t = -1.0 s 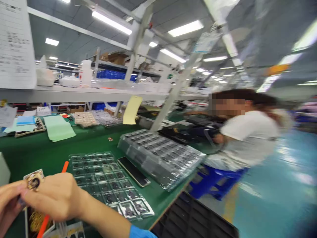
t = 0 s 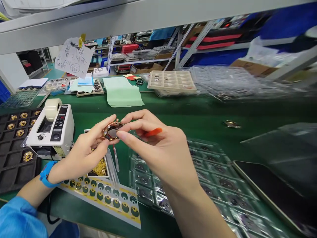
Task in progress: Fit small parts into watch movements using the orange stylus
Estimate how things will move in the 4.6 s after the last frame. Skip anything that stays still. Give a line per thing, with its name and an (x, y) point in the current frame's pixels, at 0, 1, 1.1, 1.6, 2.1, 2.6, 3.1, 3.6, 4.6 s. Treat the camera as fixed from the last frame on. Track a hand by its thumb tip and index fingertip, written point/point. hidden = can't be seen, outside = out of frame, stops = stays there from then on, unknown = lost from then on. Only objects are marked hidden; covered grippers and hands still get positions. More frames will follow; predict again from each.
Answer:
orange stylus: (152, 133) (133, 139) (130, 139) (136, 129) (136, 153) (137, 151) (136, 154) (134, 154) (150, 142)
rose-gold watch case with movement: (112, 131) (110, 129) (111, 130) (110, 134) (102, 131) (105, 135) (104, 138) (103, 139) (99, 136)
round metal watch case back: (112, 133) (109, 133) (111, 132) (110, 133) (102, 130) hidden hidden hidden (98, 134)
left hand: (109, 140)/(117, 114) (114, 136)/(116, 124) (116, 134)/(114, 125) (117, 134)/(114, 130) (105, 133)/(99, 132) (115, 136)/(107, 132) (109, 139)/(113, 131) (108, 140)/(111, 132) (107, 132)/(99, 130)
right hand: (118, 131)/(117, 137) (118, 132)/(117, 137) (117, 132)/(118, 134) (113, 131)/(119, 138) (114, 134)/(112, 130) (113, 133)/(109, 135) (113, 137)/(110, 138) (111, 135)/(108, 138) (118, 131)/(119, 130)

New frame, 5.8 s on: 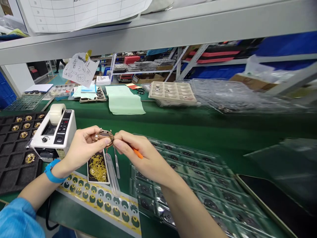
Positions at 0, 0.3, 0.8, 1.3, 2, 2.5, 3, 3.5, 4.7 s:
orange stylus: (137, 152) (137, 143) (147, 139) (175, 134) (164, 133) (150, 141) (147, 140) (145, 141) (141, 145)
rose-gold watch case with movement: (105, 138) (104, 134) (117, 129) (133, 123) (126, 136) (120, 144) (118, 144) (117, 143) (114, 151)
round metal watch case back: (105, 137) (104, 133) (116, 129) (131, 123) (125, 136) (119, 144) (117, 144) (116, 143) (114, 153)
left hand: (117, 139)/(108, 142) (109, 133)/(109, 138) (108, 161)/(104, 143) (47, 154)/(50, 161) (113, 151)/(99, 169) (117, 151)/(104, 165) (116, 148)/(103, 163) (115, 148)/(103, 162) (124, 155)/(131, 146)
right hand: (113, 139)/(120, 152) (113, 132)/(124, 150) (122, 131)/(126, 144) (135, 129)/(136, 133) (140, 137)/(135, 149) (133, 142)/(136, 156) (129, 140)/(135, 155) (128, 141)/(134, 156) (126, 147)/(129, 159)

